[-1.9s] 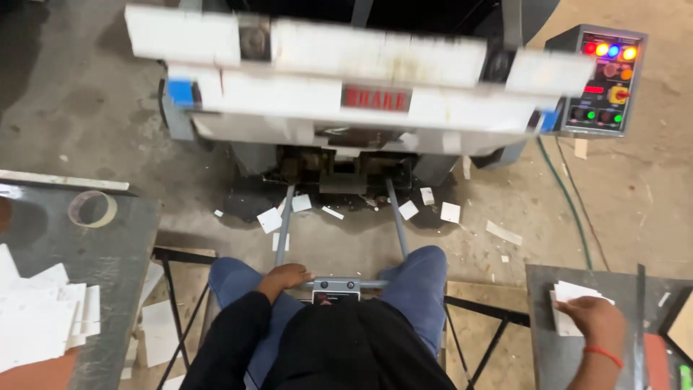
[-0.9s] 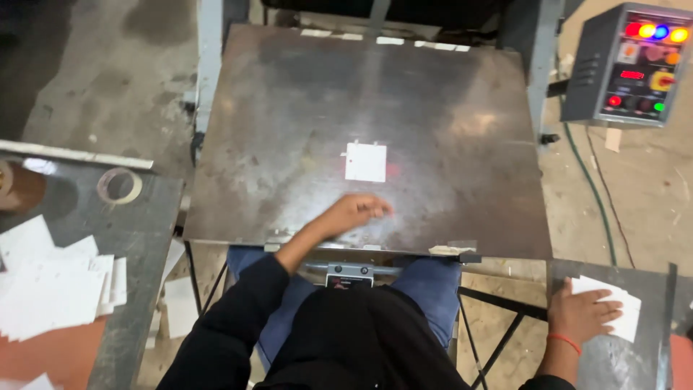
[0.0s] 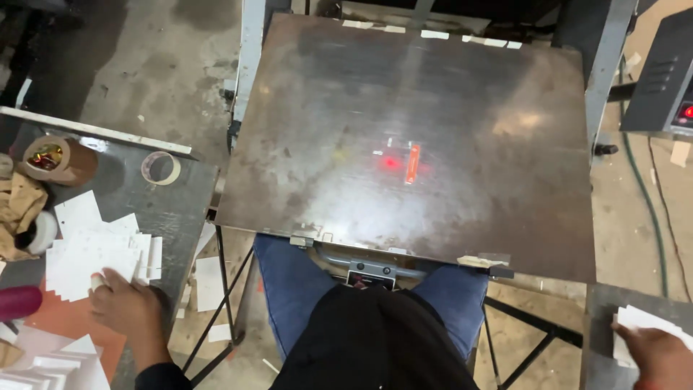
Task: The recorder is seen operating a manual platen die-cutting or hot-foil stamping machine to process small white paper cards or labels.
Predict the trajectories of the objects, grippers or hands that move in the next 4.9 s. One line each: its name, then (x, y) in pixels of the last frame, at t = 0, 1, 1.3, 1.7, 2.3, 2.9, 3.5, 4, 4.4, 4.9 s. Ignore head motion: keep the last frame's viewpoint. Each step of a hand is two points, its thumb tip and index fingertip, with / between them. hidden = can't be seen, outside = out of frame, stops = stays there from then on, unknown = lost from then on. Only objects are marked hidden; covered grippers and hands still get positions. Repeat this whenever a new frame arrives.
white paper card: hidden (630, 314) (627, 292) (635, 296) (477, 184) (390, 154) (394, 163) hidden hidden hidden
left hand: (137, 277)/(111, 271) (284, 249)/(273, 238) (308, 264)/(305, 266) (377, 264)/(373, 262) (382, 278)/(387, 256) (382, 277)/(382, 259) (374, 280)/(372, 274) (353, 257)/(348, 253) (352, 252)/(352, 252) (326, 244)/(325, 239)
right hand: (612, 322)/(634, 342) (617, 310)/(634, 295) (611, 297)/(631, 282) (628, 301)/(640, 294) (489, 208)/(485, 195) (397, 175)/(384, 158) (378, 154)/(400, 157) (476, 273)/(473, 269) (608, 307)/(629, 320) (620, 319)/(623, 331)

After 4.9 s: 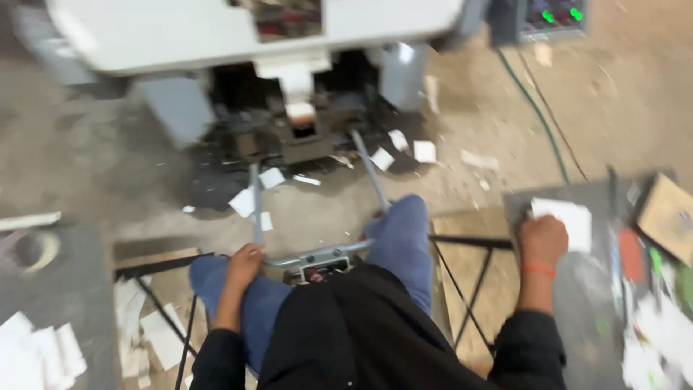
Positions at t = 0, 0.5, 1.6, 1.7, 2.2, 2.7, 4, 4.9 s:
white paper card: hidden (262, 23) outside outside hidden hidden hidden hidden
white paper card: hidden (585, 195) (247, 18) hidden hidden hidden (6, 356) hidden
white paper card: hidden hidden hidden hidden hidden (545, 232) (194, 83) hidden
left hand: (262, 250)/(260, 245) (288, 237)/(279, 239) (20, 382)/(2, 372) (29, 374)/(8, 368) (272, 275)/(270, 267) (273, 248)/(270, 247) (13, 370)/outside (293, 256)/(291, 246)
right hand: (533, 218)/(538, 228) (575, 219)/(573, 202) (248, 53)/(252, 18) (272, 52)/(274, 38) (516, 222)/(536, 232) (546, 242)/(551, 248) (270, 83)/(274, 59) (534, 223)/(553, 234)

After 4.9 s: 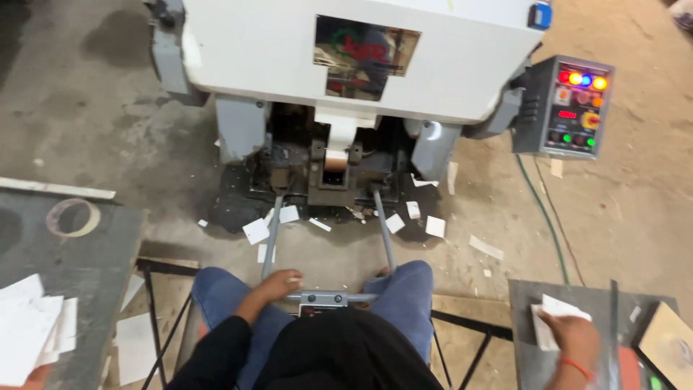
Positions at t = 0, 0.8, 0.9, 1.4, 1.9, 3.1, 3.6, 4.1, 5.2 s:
white paper card: hidden (317, 140) (317, 140) (226, 278) (31, 325) hidden hidden hidden hidden
white paper card: hidden (538, 210) (458, 184) (337, 165) hidden hidden (342, 184) (342, 184) outside
left hand: (301, 290)/(300, 281) (345, 207)/(341, 202) (353, 192)/(357, 177) (238, 289)/(246, 274) (59, 346)/(34, 334) (216, 267)/(211, 261) (310, 285)/(310, 278) (351, 288)/(355, 290) (8, 360)/outside
right hand: (542, 311)/(560, 326) (543, 241)/(539, 224) (463, 219)/(463, 193) (346, 183)/(330, 171) (352, 117)/(351, 107) (553, 305)/(564, 311) (551, 315)/(573, 330) (554, 299)/(568, 311) (538, 307)/(567, 310)

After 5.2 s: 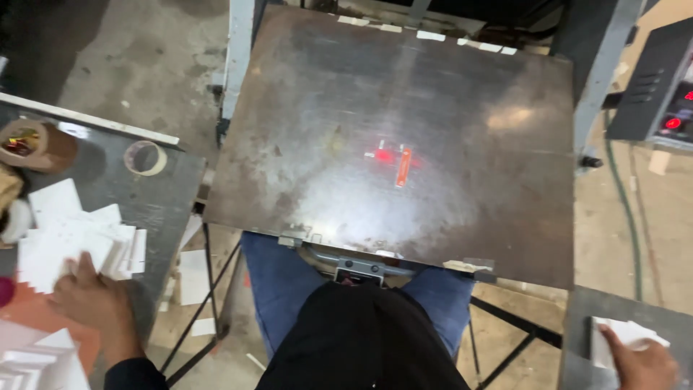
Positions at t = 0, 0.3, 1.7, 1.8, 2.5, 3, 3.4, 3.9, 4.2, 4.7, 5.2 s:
white paper card: hidden (635, 331) (439, 170) (414, 164) (392, 154) (392, 158) (400, 132) hidden hidden hidden (392, 51)
left hand: (99, 278)/(90, 260) (113, 279)/(83, 277) (370, 275)/(366, 266) (370, 276)/(368, 264) (369, 275)/(374, 256) (375, 278)/(378, 256) (369, 270)/(365, 263) (336, 256)/(331, 253) (335, 258)/(330, 260) (338, 252)/(337, 251) (349, 259)/(351, 255)
right hand: (601, 328)/(638, 339) (599, 328)/(640, 344) (439, 195)/(438, 178) (417, 186)/(416, 168) (385, 172)/(387, 154) (379, 177)/(390, 154) (382, 146)/(400, 128) (378, 272)/(375, 256) (593, 326)/(585, 322) (594, 343)/(614, 350) (612, 353)/(613, 346)

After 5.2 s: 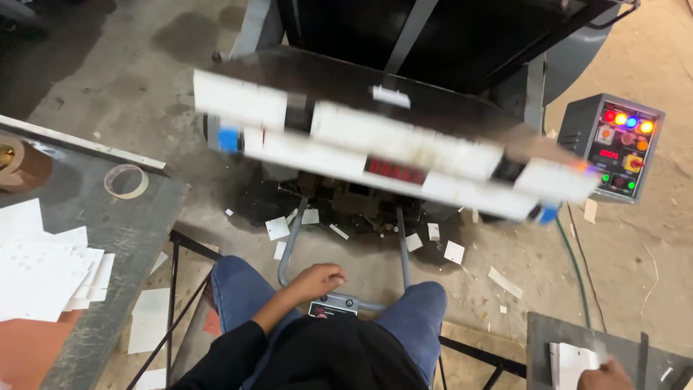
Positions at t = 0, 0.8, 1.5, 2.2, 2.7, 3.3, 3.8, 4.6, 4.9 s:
white paper card: (391, 96) (238, 234) hidden hidden hidden hidden hidden hidden hidden
white paper card: (599, 351) (384, 157) hidden hidden (398, 141) (253, 243) (83, 273) hidden hidden
white paper card: hidden hidden hidden hidden (550, 212) (379, 162) hidden hidden hidden
left hand: (344, 281)/(345, 278) (237, 253)/(241, 239) (207, 272)/(208, 266) (321, 275)/(321, 271) (397, 196)/(392, 192) (240, 262)/(248, 250) (104, 299)/(76, 287) (327, 292)/(326, 282) (330, 278)/(329, 274)
right hand: (586, 379)/(586, 372) (381, 169)/(383, 159) (551, 312)/(561, 317) (594, 357)/(589, 341) (567, 241)/(559, 227) (382, 176)/(374, 167) (442, 111)/(441, 108) (581, 358)/(584, 361) (607, 355)/(607, 350)

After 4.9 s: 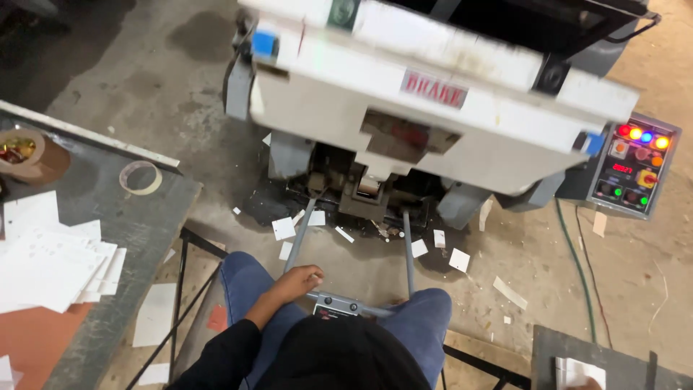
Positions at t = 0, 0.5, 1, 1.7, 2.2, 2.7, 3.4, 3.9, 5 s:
white paper card: hidden (381, 186) (330, 223) (34, 274) hidden hidden hidden hidden hidden
white paper card: hidden (513, 227) (392, 148) hidden hidden (414, 83) (283, 239) (96, 246) hidden
left hand: (320, 281)/(320, 276) (384, 209)/(384, 191) (303, 227)/(314, 217) (54, 309)/(29, 302) (286, 271)/(280, 269) (366, 274)/(372, 266) (281, 264)/(288, 244) (109, 268)/(98, 256) (321, 265)/(321, 260)
right hand: (592, 369)/(592, 363) (518, 260)/(521, 237) (397, 163)/(386, 152) (512, 228)/(512, 217) (574, 379)/(581, 382) unknown

